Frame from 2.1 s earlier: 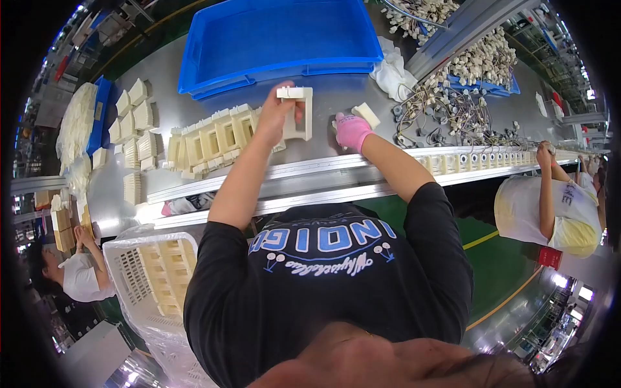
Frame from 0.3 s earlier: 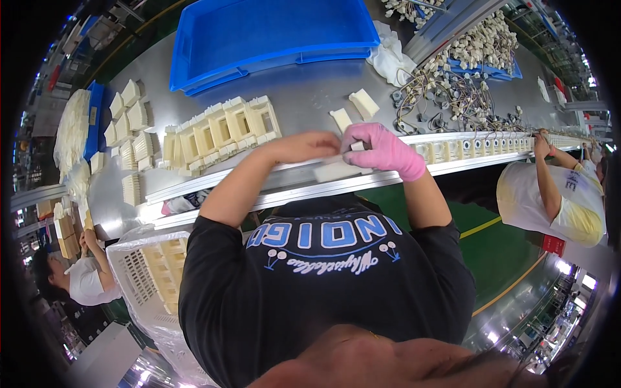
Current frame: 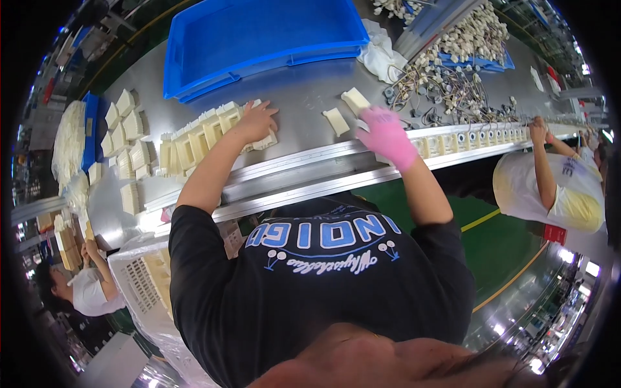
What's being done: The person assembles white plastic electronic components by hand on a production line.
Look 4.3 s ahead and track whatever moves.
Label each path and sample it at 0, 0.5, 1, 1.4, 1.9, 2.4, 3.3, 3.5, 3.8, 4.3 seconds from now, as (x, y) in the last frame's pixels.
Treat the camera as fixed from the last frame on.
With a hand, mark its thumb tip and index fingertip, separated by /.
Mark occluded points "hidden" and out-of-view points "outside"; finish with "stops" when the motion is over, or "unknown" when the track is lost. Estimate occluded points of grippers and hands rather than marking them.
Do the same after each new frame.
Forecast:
white plastic housing: (351, 161) (376, 156) (400, 152) stops
white plastic housing: (262, 131) (290, 103) (302, 104) (305, 103) (321, 128) (371, 159) (377, 158) stops
white plastic housing: (231, 120) (231, 120) (231, 120) (231, 120) (231, 120) (261, 124) (296, 103) (303, 103) (303, 101) (311, 111)
small white plastic flap: (336, 121) (337, 122) (308, 110) (308, 107) (319, 118) hidden hidden hidden hidden hidden
small white plastic flap: hidden hidden hidden hidden hidden (336, 121) (317, 119) (310, 113) (309, 108) (311, 115)
left hand: (262, 126)/(277, 123) (286, 97)/(287, 96) (296, 102)/(301, 100) (296, 104)/(302, 94) (322, 126)/(328, 118) (258, 105)/(258, 97) (294, 97)/(296, 98) (298, 100)/(304, 97) (293, 100)/(302, 95) (311, 109)/(313, 101)
right hand: (360, 130)/(363, 118) (327, 116)/(334, 107) (315, 117)/(320, 105) (313, 117)/(318, 95) (331, 123)/(323, 100) (358, 144)/(366, 136) (324, 115)/(325, 118) (315, 112)/(318, 100) (315, 116)/(322, 94) (320, 125)/(312, 102)

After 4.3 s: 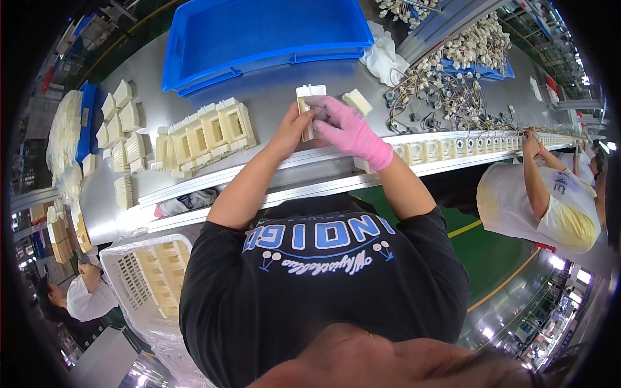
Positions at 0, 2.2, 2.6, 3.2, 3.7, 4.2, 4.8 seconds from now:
white plastic housing: (311, 111) (358, 163) stops
white plastic housing: (236, 123) (307, 98) (308, 106) (333, 163) stops
white plastic housing: (214, 131) (214, 131) (214, 131) (248, 133) (264, 121) (297, 104) (304, 104)
small white plastic flap: hidden hidden hidden hidden (347, 100) (317, 113) (307, 111)
left hand: (310, 108)/(313, 100) (298, 97)/(307, 93) (307, 105)/(310, 98) (250, 123)/(264, 114) (252, 117)/(258, 108) (294, 98)/(299, 97) (295, 102)/(302, 95)
right hand: (320, 125)/(312, 102) (316, 112)/(323, 89) (322, 124)/(313, 100) (312, 164)/(318, 147) (350, 104)/(355, 96) (322, 105)/(324, 115) (314, 115)/(315, 94)

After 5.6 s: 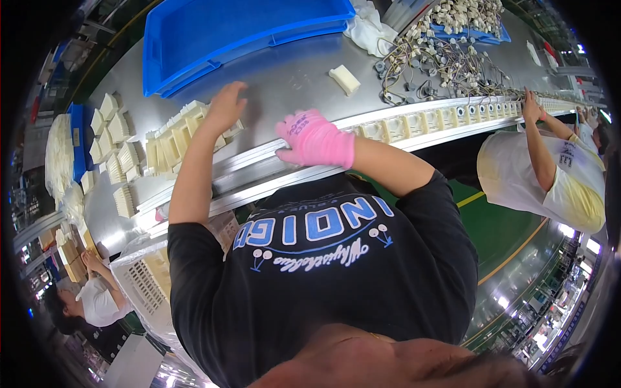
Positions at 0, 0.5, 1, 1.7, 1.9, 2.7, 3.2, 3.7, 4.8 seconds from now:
white plastic housing: (231, 126) (244, 118) (262, 97) (264, 89) (264, 84) (254, 175) hidden hidden hidden
white plastic housing: hidden hidden hidden hidden hidden hidden hidden (225, 94) (273, 97)
small white plastic flap: hidden (333, 75) (308, 77) (283, 93) (283, 90) hidden hidden hidden hidden
left hand: (247, 102)/(246, 88) (241, 105)/(239, 98) (261, 87)/(261, 75) (266, 85)/(277, 78) (267, 83)/(276, 74) (269, 158)/(279, 136) (191, 124)/(187, 109) (218, 86)/(217, 75) (269, 79)/(271, 82)
right hand: (281, 158)/(286, 140) (335, 79)/(338, 71) (310, 81)/(314, 72) (288, 95)/(290, 76) (290, 97)/(295, 72) (264, 158)/(260, 148) (269, 166)/(259, 154) (310, 150)/(299, 136) (351, 87)/(353, 70)

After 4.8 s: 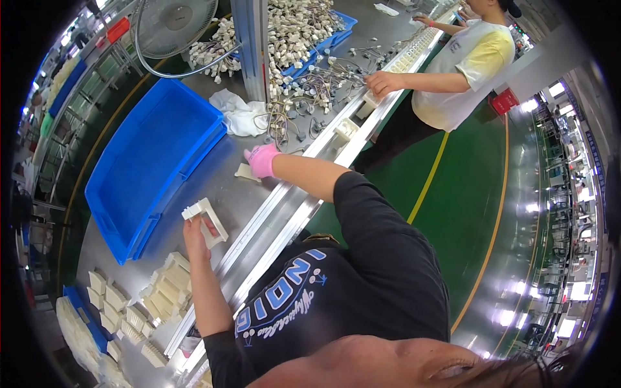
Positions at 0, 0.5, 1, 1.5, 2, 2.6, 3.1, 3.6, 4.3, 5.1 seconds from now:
white plastic housing: (207, 222) (215, 223) (208, 209) (200, 207) (219, 214) hidden hidden hidden hidden hidden
white plastic housing: (181, 274) (181, 274) (181, 274) (181, 274) (181, 274) (185, 274) (188, 223) (196, 214) (245, 236) hidden
white plastic housing: hidden hidden (168, 291) (168, 291) (168, 291) (168, 291) (168, 291) (168, 291) (168, 291) (196, 243)
small white plastic flap: hidden (244, 173) (212, 212) (204, 212) (218, 212) hidden hidden hidden hidden hidden
small white plastic flap: hidden hidden hidden hidden hidden hidden (231, 174) (207, 213) hidden hidden
small white plastic flap: hidden hidden (240, 181) (240, 181) (240, 181) (240, 181) (240, 181) (240, 181) (240, 181) (244, 167)
left hand: (196, 211)/(199, 212) (205, 216)/(211, 218) (202, 214)/(203, 205) (196, 213)/(196, 199) (221, 211)/(221, 203) (186, 274)/(194, 264) (188, 222)/(186, 221) (201, 214)/(201, 202) (239, 226)/(242, 223) (186, 241)/(183, 233)
right hand: (259, 172)/(253, 157) (251, 174)/(247, 161) (215, 215)/(211, 204) (212, 213)/(202, 194) (220, 202)/(198, 183) (269, 169)/(268, 156) (236, 178)/(238, 168) (216, 216)/(205, 196) (244, 225)/(219, 207) (249, 177)/(247, 165)

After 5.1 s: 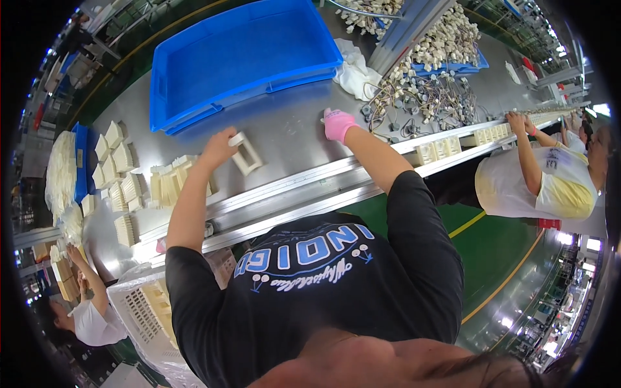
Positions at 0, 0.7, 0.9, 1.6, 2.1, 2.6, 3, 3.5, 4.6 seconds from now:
white plastic housing: (245, 153) (282, 131) (281, 129) (319, 182) hidden hidden hidden hidden hidden
small white plastic flap: (326, 116) (289, 134) (288, 133) hidden hidden hidden hidden hidden hidden
stack of white plastic flaps: hidden (130, 188) (130, 188) (130, 188) (130, 188) (130, 188) (130, 188) (130, 188) (144, 179)
left hand: (233, 145)/(235, 137) (281, 129)/(284, 124) (277, 132)/(283, 123) (324, 175)/(331, 170) (220, 151)/(216, 143) (137, 219)/(135, 208) (147, 212)/(139, 200) (144, 210)/(141, 202) (159, 188)/(137, 172)
right hand: (327, 128)/(330, 117) (296, 134)/(298, 125) (292, 140)/(295, 121) (332, 166)/(317, 143) (402, 140)/(399, 125) (323, 151)/(320, 145) (330, 147)/(330, 147) stops

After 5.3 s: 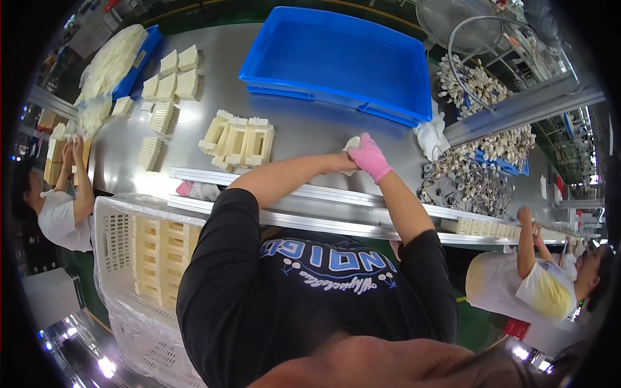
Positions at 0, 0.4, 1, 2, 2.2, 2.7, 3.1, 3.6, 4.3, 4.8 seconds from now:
white plastic housing: (258, 144) (258, 144) (310, 123) (344, 139) (346, 138) (348, 150) (360, 202) hidden hidden hidden
white plastic housing: (236, 142) (236, 142) (236, 142) (236, 142) (236, 142) (236, 142) (236, 142) (262, 155) (351, 150) (353, 147)
stack of white plastic flaps: (351, 153) (377, 152) (378, 157) (383, 156) stops
left hand: (362, 166)/(359, 162) (265, 125)/(273, 111) (313, 112)/(315, 100) (335, 137)/(343, 135) (336, 135)/(344, 131) (347, 148)/(349, 141) (341, 183)/(348, 181) (263, 150)/(273, 153) (349, 147)/(350, 147) (345, 144)/(352, 139)
right hand: (348, 146)/(360, 134) (368, 149)/(378, 141) (380, 154)/(392, 145) (349, 154)/(358, 137) (349, 154)/(359, 136) (349, 166)/(350, 144) (374, 202)/(370, 173) (387, 164)/(396, 159) (359, 160)/(364, 153) (356, 163)/(365, 146)

